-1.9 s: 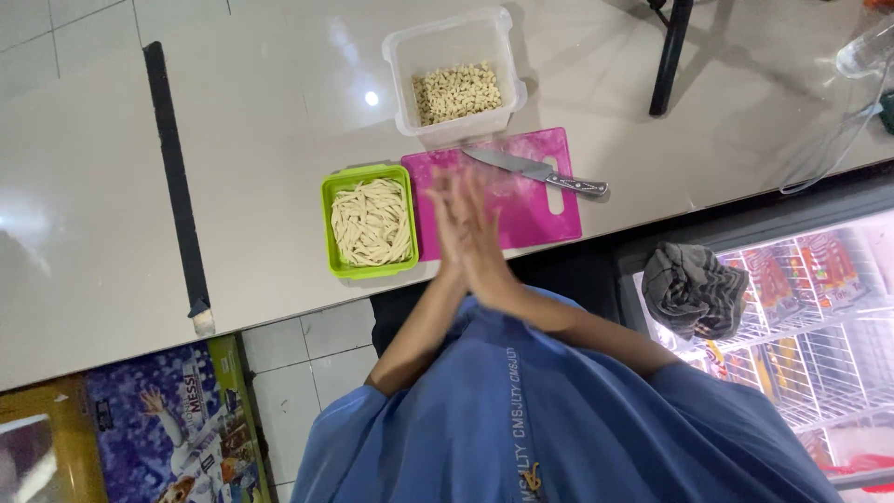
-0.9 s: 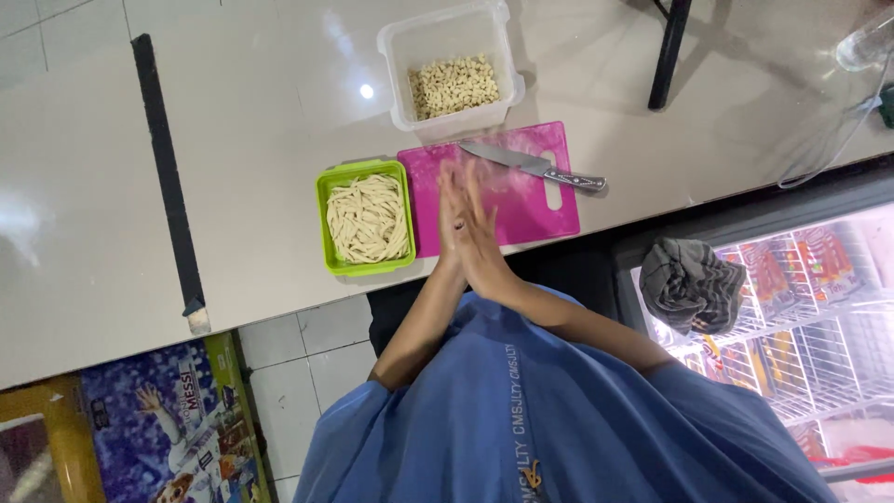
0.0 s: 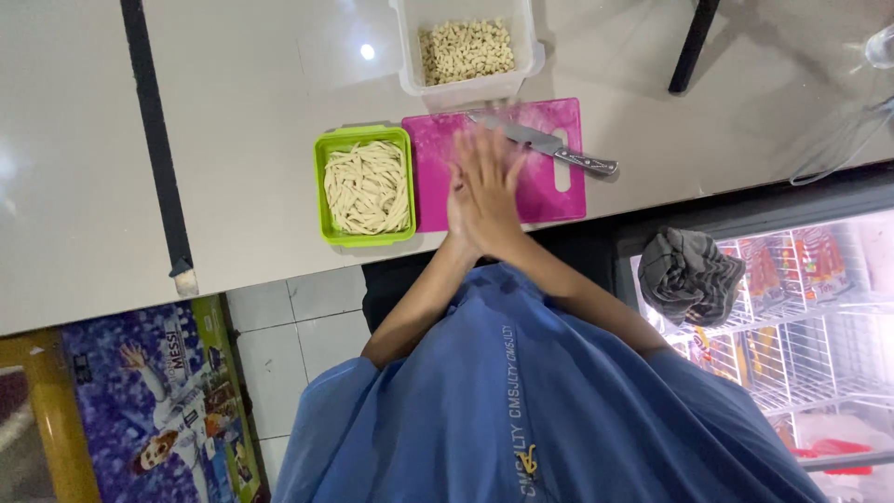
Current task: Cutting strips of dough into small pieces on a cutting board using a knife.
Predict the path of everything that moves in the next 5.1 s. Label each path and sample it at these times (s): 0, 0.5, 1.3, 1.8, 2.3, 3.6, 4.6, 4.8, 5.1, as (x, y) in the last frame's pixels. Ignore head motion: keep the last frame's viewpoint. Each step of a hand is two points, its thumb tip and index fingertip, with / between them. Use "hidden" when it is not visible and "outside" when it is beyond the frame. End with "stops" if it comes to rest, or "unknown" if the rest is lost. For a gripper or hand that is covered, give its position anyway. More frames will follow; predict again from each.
dough strip: (481, 166) (463, 137) (446, 135) stops
left hand: (454, 169)/(488, 137) (469, 157)/(469, 138) (337, 168)/(333, 142) (323, 160)/(321, 155) (324, 155)/(324, 144) (369, 142)/(374, 129) (447, 179)/(485, 159) (424, 184)/(448, 150) (442, 183)/(472, 146)
right hand: (457, 178)/(462, 133) (523, 142)/(514, 140) (483, 179)/(482, 174) (352, 158)/(345, 149) (356, 148)/(350, 144) (401, 148)/(391, 137) (450, 183)/(467, 141) (436, 187)/(454, 146) (453, 184)/(467, 144)

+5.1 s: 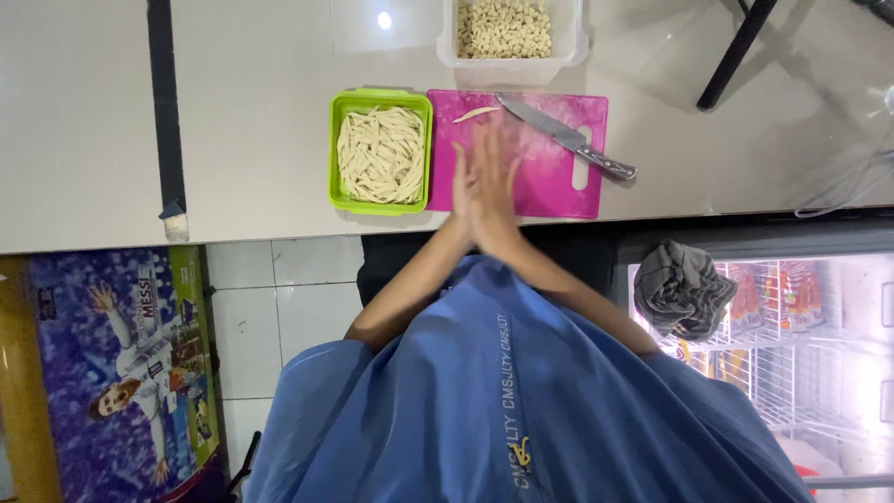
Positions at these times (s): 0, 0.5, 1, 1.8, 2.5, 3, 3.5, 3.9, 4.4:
dough strip: hidden hidden (485, 164) (484, 132) (480, 123) (477, 115) stops
left hand: (465, 153)/(500, 120) (448, 174)/(458, 129) (453, 138)/(494, 114) (474, 123)/(488, 114) (375, 132)/(374, 118) (348, 140)/(346, 123) (344, 111)/(345, 91) (351, 97)/(352, 88) (349, 106)/(352, 85)
right hand: (473, 157)/(495, 117) (477, 156)/(485, 105) (523, 140)/(525, 116) (490, 134)/(490, 128) (442, 131)/(437, 125) (382, 128)/(378, 120) (379, 100)/(378, 95) (380, 97)/(377, 92) (372, 102)/(372, 96)

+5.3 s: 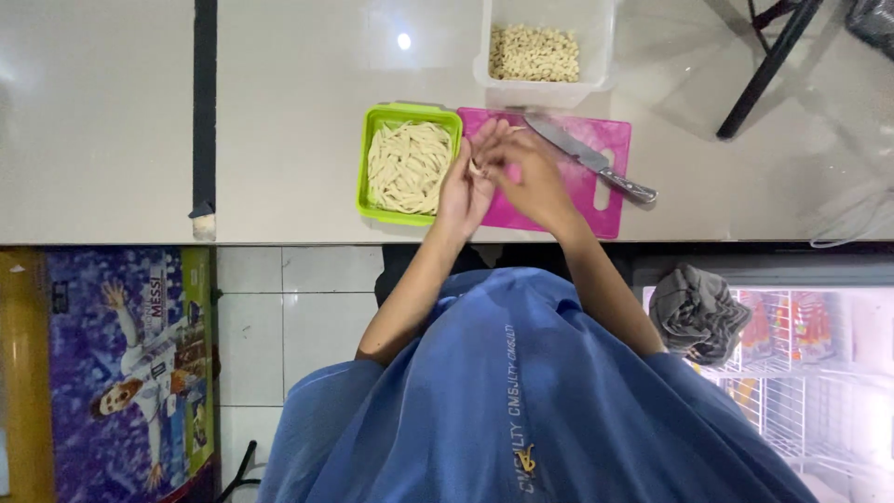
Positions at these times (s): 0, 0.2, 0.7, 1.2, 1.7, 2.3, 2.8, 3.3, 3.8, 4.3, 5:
dough strip: (476, 170) (523, 191) (515, 186) (507, 180) (499, 175) (509, 172) stops
left hand: (464, 140)/(494, 122) (495, 164)/(536, 139) (516, 195)/(563, 186) (509, 169)/(517, 143) (470, 161)/(470, 150) (394, 179)/(391, 163) (397, 178)/(398, 160) (403, 181)/(400, 163) (413, 181)/(412, 170) (416, 190)/(417, 171) (415, 199)/(411, 181)
right hand: (490, 173)/(487, 159) (547, 138)/(561, 105) (559, 144)/(596, 104) (606, 163)/(575, 159) (515, 176)/(512, 171) (431, 185)/(423, 171) (425, 191)/(420, 180) (430, 192)/(425, 184) (421, 195)/(423, 187) (424, 196)/(425, 182) (425, 209)/(419, 198)

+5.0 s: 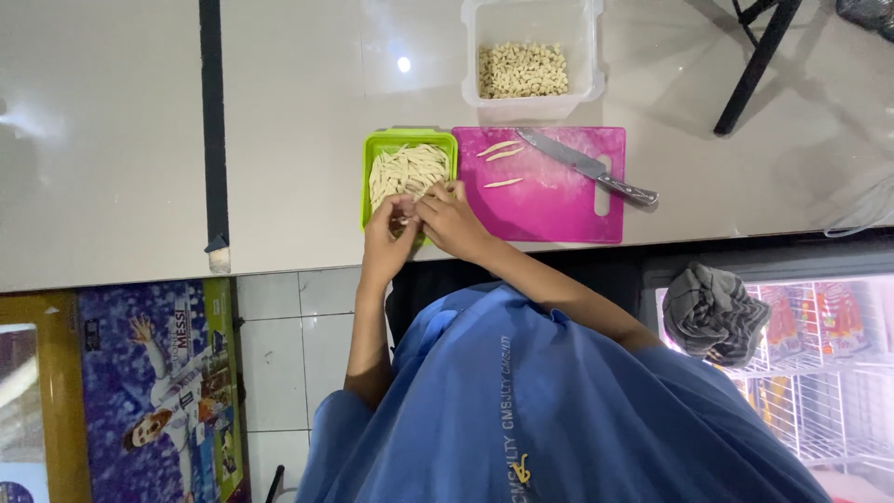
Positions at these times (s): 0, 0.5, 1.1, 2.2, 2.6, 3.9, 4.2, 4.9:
dough strip: (405, 221) (430, 220) (471, 208) hidden hidden (514, 220) (500, 213) (494, 189)
left hand: (412, 214)/(407, 197) (424, 222)/(428, 205) (438, 175)/(489, 150) (487, 185)/(510, 159) (488, 183)/(528, 151) (495, 199)/(535, 185) (472, 202)/(495, 198) (476, 206)/(478, 193)
right hand: (422, 223)/(416, 213) (437, 219)/(433, 212) (481, 226)/(477, 214) (492, 213)/(518, 162) (502, 221)/(520, 165) (578, 150)/(587, 108) (573, 170)/(557, 166) (504, 181)/(500, 174)

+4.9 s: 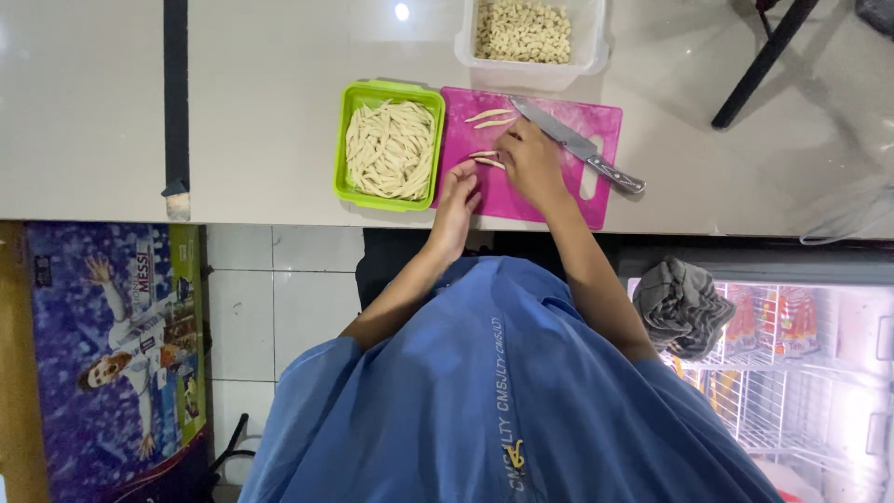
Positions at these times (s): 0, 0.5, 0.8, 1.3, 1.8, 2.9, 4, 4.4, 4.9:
kitchen knife: (578, 144) (575, 147) (578, 154) (588, 219) (566, 232) (560, 233) (561, 232) (557, 230) (555, 228)
dough strip: (489, 162) (508, 175) (520, 172) (537, 175) (537, 176) (534, 177) (527, 183) stops
left hand: (469, 178)/(472, 165) (503, 190)/(511, 171) (515, 175)/(516, 162) (540, 179)/(537, 172) (540, 180)/(536, 173) (537, 182)/(536, 173) (525, 187)/(524, 176) (524, 186)/(525, 170) (514, 189)/(508, 185)
right hand: (501, 155)/(497, 147) (568, 165)/(584, 138) (583, 186)/(596, 170) (575, 247)/(588, 258) (558, 261)/(575, 271) stops

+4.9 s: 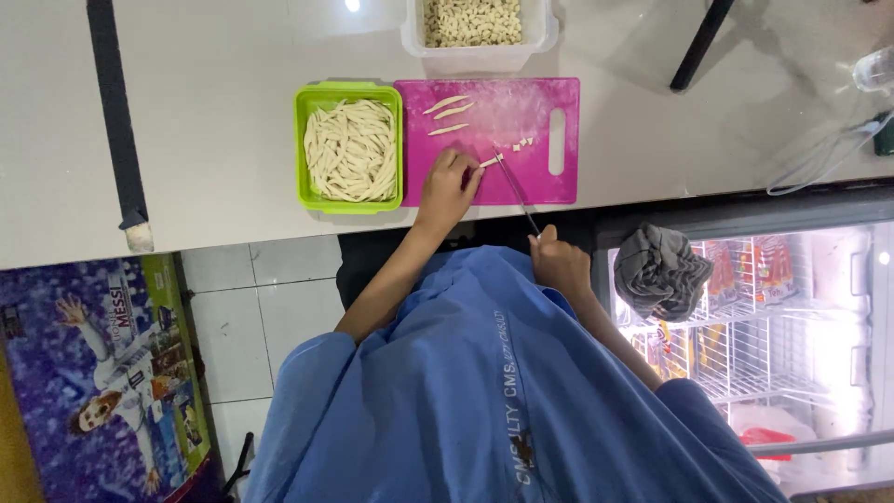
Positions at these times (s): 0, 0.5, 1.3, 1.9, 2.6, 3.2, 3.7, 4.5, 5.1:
kitchen knife: (524, 205) (518, 208) (519, 207) (534, 199) (516, 212) (512, 206) (551, 182) (524, 210) (526, 209)
dough strip: (448, 129) (448, 129) (448, 129) (448, 129) (448, 129) (448, 129) (453, 137) (497, 161) (485, 163)
left hand: (480, 170)/(473, 167) (481, 171)/(474, 168) (481, 172)/(476, 168) (483, 173)/(477, 170) (482, 174)/(479, 169) (472, 150)/(472, 142) (450, 139)/(446, 126) (490, 169)/(486, 164) (479, 173)/(473, 171)
right hand: (531, 239)/(550, 247) (526, 241)/(544, 247) (527, 239)/(545, 245) (536, 227)/(552, 233) (531, 240)/(548, 247) (536, 242)/(553, 247) (554, 207)/(571, 211) (530, 239)/(547, 246) (532, 236)/(549, 242)

